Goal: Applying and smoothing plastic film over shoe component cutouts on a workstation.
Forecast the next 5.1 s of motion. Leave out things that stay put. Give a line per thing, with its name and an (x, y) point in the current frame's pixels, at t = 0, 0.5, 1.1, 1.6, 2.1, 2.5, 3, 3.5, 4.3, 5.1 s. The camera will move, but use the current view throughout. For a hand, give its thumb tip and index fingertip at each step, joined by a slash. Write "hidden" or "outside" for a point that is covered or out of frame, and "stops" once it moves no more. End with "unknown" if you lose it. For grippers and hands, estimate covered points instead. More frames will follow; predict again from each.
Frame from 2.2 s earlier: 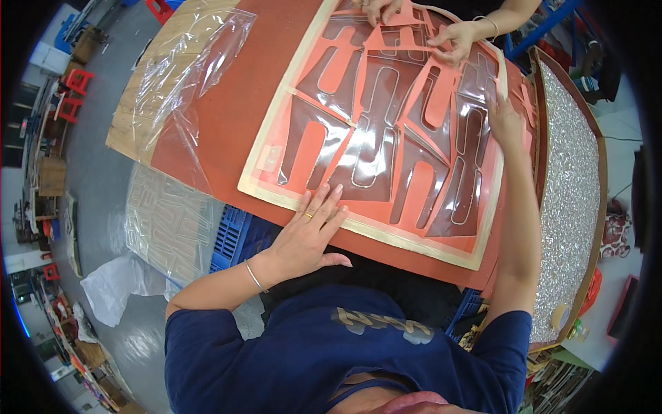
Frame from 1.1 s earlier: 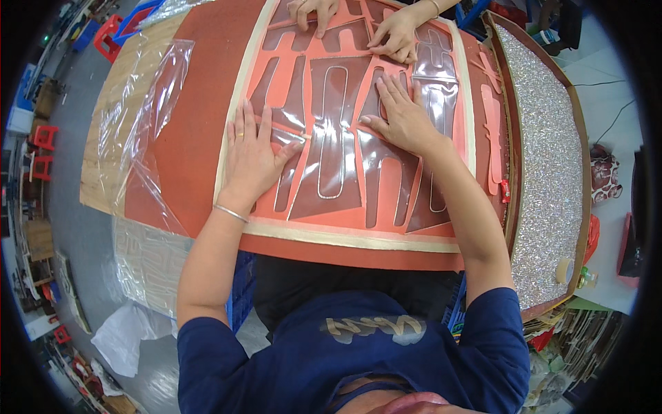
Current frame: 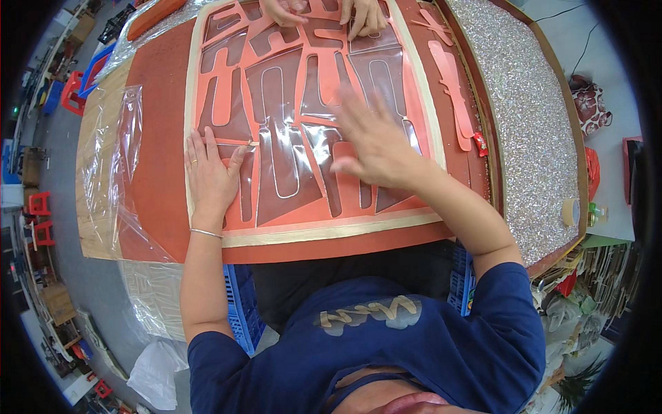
long pink strip cutout: (453, 88) (452, 92) (423, 111) (408, 115) (405, 117) (390, 114) (389, 116) (390, 117) (390, 113) (385, 123)
long pink strip cutout: hidden (426, 59) (426, 59) (426, 59) (426, 59) (426, 59) (426, 59) (426, 59) (426, 59) (452, 99)
left hand: (242, 149)/(197, 127) (178, 154)/(175, 142) (429, 139)/(431, 152) (418, 158)/(418, 179) (420, 164)/(399, 175) (406, 161)/(404, 185) (406, 165)/(404, 189) (405, 166)/(405, 188) (402, 154)/(398, 180) (406, 193)/(402, 189)
right hand: (333, 171)/(331, 118) (431, 56)/(452, 57) (406, 70)/(410, 43) (391, 60)/(392, 61) (399, 54)/(406, 66) (381, 57)/(388, 62) (376, 60)/(386, 64) (385, 82)/(385, 76) (422, 172)/(410, 151) (434, 59)/(449, 52)

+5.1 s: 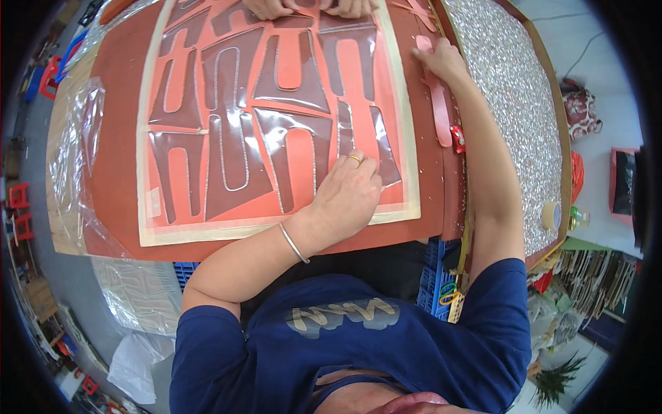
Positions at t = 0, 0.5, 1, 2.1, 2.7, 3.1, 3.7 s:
long pink strip cutout: (437, 91) (429, 87) (246, 151) (228, 114) (221, 121) (226, 121) (229, 114)
left hand: (375, 190)/(370, 186) (397, 215)/(390, 190) (315, 179)/(314, 160) (240, 156)/(237, 160) (239, 156)/(237, 160) (243, 159)/(242, 162) (284, 207)/(257, 177)
right hand: (421, 47)/(439, 42) (416, 56)/(430, 61) (283, 61)/(290, 62) (245, 50)/(258, 50) (259, 106)/(236, 105) (258, 115)/(235, 105) (269, 124)/(256, 78)

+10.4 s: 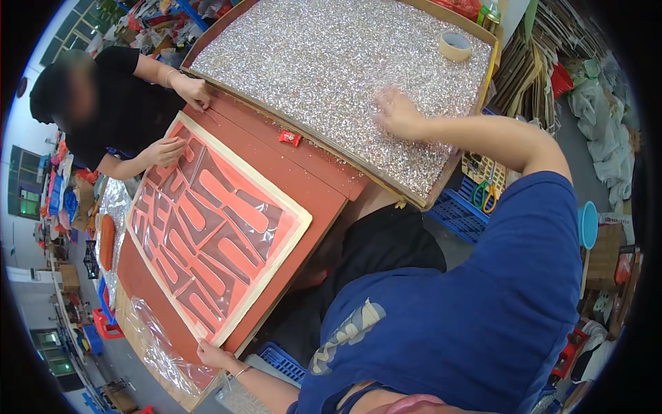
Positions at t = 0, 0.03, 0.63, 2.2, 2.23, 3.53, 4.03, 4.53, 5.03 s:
tape-edged plastic film sheet with pink cutouts: (202, 228) (202, 228) (202, 228) (202, 228) (202, 228) (122, 174) (265, 32) (329, 46) (321, 53)
roll of masking tape: (455, 46) (455, 46) (455, 46) (455, 46) (455, 46) (455, 46) (455, 46) (457, 45) (398, 52)
left hand: (198, 339)/(206, 342) (199, 339)/(206, 342) (200, 344)/(206, 348) (204, 345)/(209, 349) (204, 345)/(209, 349) (136, 341)/(156, 343) outside/(370, 10) (354, 117)/(342, 97) (358, 115)/(338, 93)
right hand: (378, 114)/(382, 92) (370, 131)/(369, 107) (338, 126)/(323, 112) (319, 52)/(315, 40) (333, 45)/(332, 33) (313, 153)/(294, 115) (351, 51)/(348, 46) (433, 44)/(434, 47) (393, 58)/(391, 57)

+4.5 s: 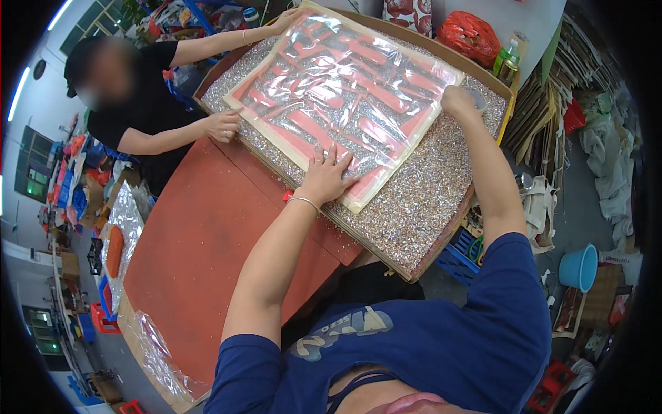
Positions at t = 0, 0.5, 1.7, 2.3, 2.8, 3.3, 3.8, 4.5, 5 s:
tape-edged plastic film sheet with pink cutouts: (341, 95) (333, 111) stops
roll of masking tape: (471, 100) (406, 110) (399, 86) (357, 62) (361, 51) (320, 88) (321, 105) (285, 95) (280, 116)
left hand: (358, 178)/(349, 153) (361, 177)/(344, 150) (363, 186)/(349, 158) (360, 190)/(349, 166) (363, 189)/(353, 162) (358, 190)/(347, 163) (363, 190)/(351, 163) (365, 191)/(359, 162) (362, 191)/(357, 163)
right hand: (447, 98)/(447, 100) (403, 117)/(401, 114) (390, 100)/(399, 98) (352, 68)/(362, 72) (348, 53)/(357, 61) (323, 103)/(329, 105) (323, 124)/(335, 123) (283, 113)/(295, 111) (286, 132)/(296, 126)

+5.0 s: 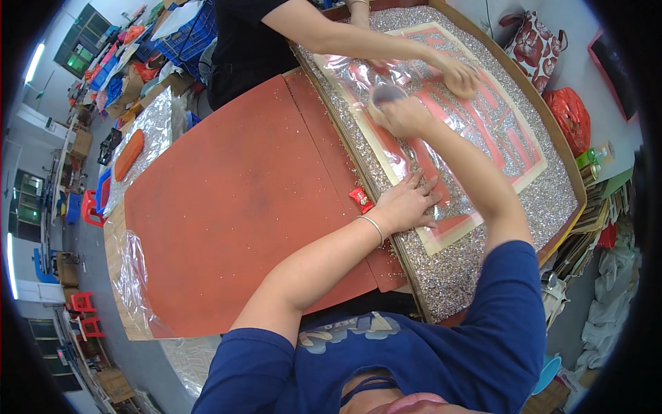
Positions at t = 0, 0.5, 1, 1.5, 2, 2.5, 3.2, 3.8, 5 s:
roll of masking tape: (388, 101) (405, 125) (405, 116) (537, 162) (521, 156) (438, 151) (460, 193) (537, 154) (403, 104)
left hand: (430, 222)/(440, 192) (432, 223)/(438, 193) (431, 218)/(433, 192) (437, 221)/(444, 195) (432, 206)/(432, 180) (412, 184)/(408, 150) (413, 182)/(404, 151) (434, 199)/(432, 178) (429, 218)/(445, 206)
right hand: (381, 118)/(392, 117) (396, 146)/(408, 143) (396, 125)/(405, 127) (518, 168)/(519, 168) (503, 166)/(508, 171) (423, 175)/(434, 173) (447, 209)/(453, 205) (522, 157)/(525, 156) (389, 118)/(396, 111)

